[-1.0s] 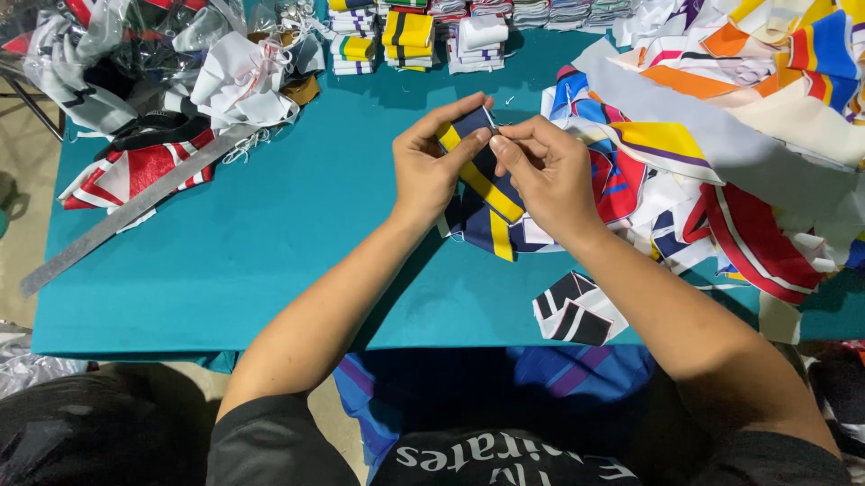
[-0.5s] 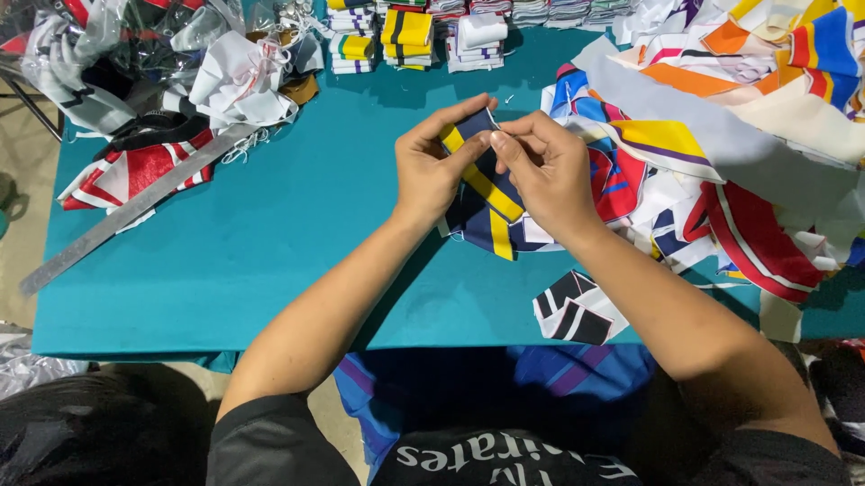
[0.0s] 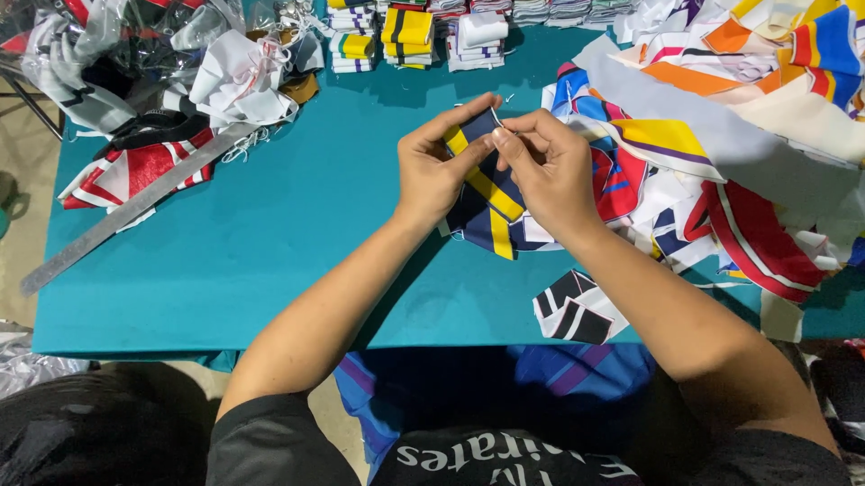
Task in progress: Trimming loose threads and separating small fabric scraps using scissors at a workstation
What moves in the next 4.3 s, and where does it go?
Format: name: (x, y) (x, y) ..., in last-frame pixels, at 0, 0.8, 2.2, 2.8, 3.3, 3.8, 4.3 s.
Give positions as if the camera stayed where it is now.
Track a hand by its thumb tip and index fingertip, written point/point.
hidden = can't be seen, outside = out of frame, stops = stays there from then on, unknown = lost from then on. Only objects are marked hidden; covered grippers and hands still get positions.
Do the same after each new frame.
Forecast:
left hand: (502, 139)/(490, 93) (501, 142)/(492, 98) (480, 125)/(476, 87) (489, 126)/(480, 93) (493, 128)/(484, 93) (499, 129)/(487, 91) (502, 134)/(490, 96)

